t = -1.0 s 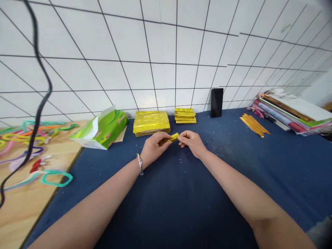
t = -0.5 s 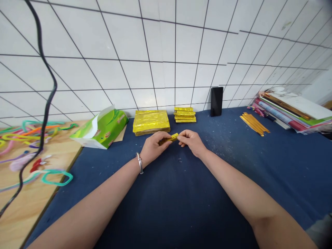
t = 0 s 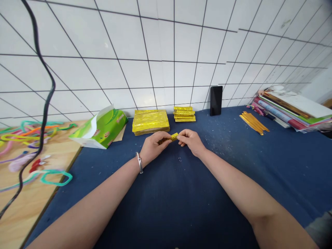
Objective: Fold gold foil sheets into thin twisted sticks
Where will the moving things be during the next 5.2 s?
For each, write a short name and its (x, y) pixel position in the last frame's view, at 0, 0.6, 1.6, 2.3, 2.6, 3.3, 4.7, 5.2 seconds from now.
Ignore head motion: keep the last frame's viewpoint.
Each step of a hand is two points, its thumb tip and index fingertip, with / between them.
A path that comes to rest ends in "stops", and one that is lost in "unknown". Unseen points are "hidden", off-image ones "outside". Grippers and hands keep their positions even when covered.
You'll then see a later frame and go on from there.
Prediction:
folded gold foil strip: (174, 136) (173, 138) (172, 141) (171, 143) (171, 141) (172, 138) (172, 141) (172, 142)
right hand: (179, 137)/(180, 138) (177, 140)/(175, 134) (175, 142)/(173, 139) stops

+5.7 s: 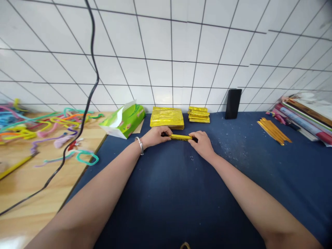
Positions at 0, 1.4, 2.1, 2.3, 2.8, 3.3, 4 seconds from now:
folded gold foil strip: (181, 137) (181, 137) (183, 137) (183, 137) (184, 131) (188, 137) (185, 135)
left hand: (171, 139)/(172, 136) (173, 136)/(175, 135) (174, 139)/(176, 135) (175, 139)/(176, 134) (184, 134)/(183, 126) (189, 140)/(190, 134) (179, 138)/(180, 135)
right hand: (191, 140)/(189, 137) (192, 138)/(189, 136) (189, 141)/(189, 138) (190, 140)/(189, 137) (191, 137)/(189, 133) (188, 140)/(187, 134) (201, 138)/(196, 129)

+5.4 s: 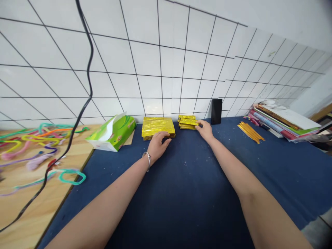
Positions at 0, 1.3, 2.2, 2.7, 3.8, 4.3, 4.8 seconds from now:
gold foil sheet with tan backing: (158, 126) (158, 126) (156, 124) (156, 124) (176, 127) (184, 147) (181, 148)
left hand: (170, 139)/(171, 136) (168, 141)/(168, 145) (169, 142)/(169, 145) (170, 143)/(170, 145) (166, 137)/(155, 124) (173, 143)/(171, 145) (175, 146)/(169, 133)
right hand: (197, 127)/(197, 123) (156, 133)/(157, 129) (157, 127)/(158, 126) (155, 132)/(158, 131) (180, 122)/(184, 121) (195, 139)/(191, 140) (193, 146)/(193, 144)

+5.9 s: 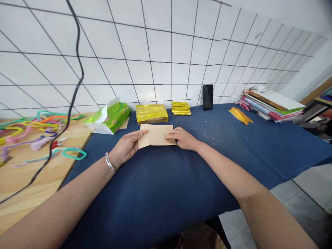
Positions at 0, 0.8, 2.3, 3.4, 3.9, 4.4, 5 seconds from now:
gold foil sheet with tan backing: (157, 135) (160, 137) (157, 133) (157, 134) (157, 136) (155, 141) (158, 142)
left hand: (144, 136)/(148, 131) (150, 147)/(153, 134) (143, 135)/(139, 136) (139, 133)/(142, 131) (140, 132)/(142, 130) (143, 137)/(145, 128) (151, 144)/(153, 141)
right hand: (181, 140)/(166, 139) (173, 142)/(168, 139) (174, 130)/(176, 135) (173, 129)/(175, 122) (171, 132)/(172, 133) (168, 140)/(171, 140) (167, 139)/(163, 131)

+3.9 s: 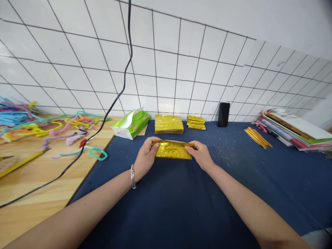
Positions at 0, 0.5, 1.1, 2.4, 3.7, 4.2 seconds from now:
left hand: (159, 144)/(160, 141) (158, 147)/(161, 139) (165, 155)/(167, 153) (172, 171)/(177, 157) (163, 157)/(167, 147) (158, 155)/(162, 144)
right hand: (188, 147)/(187, 148) (182, 154)/(184, 155) (182, 153)/(178, 145) (166, 175)/(169, 152) (174, 169)/(176, 151) (176, 168)/(178, 150)

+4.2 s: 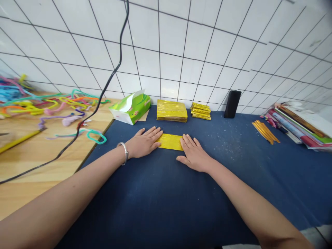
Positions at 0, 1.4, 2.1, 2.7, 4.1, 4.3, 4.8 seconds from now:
left hand: (160, 144)/(164, 133) (153, 143)/(157, 129) (157, 144)/(161, 130) (156, 144)/(162, 128) (156, 155)/(159, 154) (158, 147)/(156, 151) (154, 152)/(151, 150)
right hand: (178, 158)/(181, 140) (179, 156)/(182, 153) (184, 147)/(185, 133) (184, 147)/(185, 129) (186, 155)/(183, 155) (187, 147)/(185, 150) (183, 152)/(183, 150)

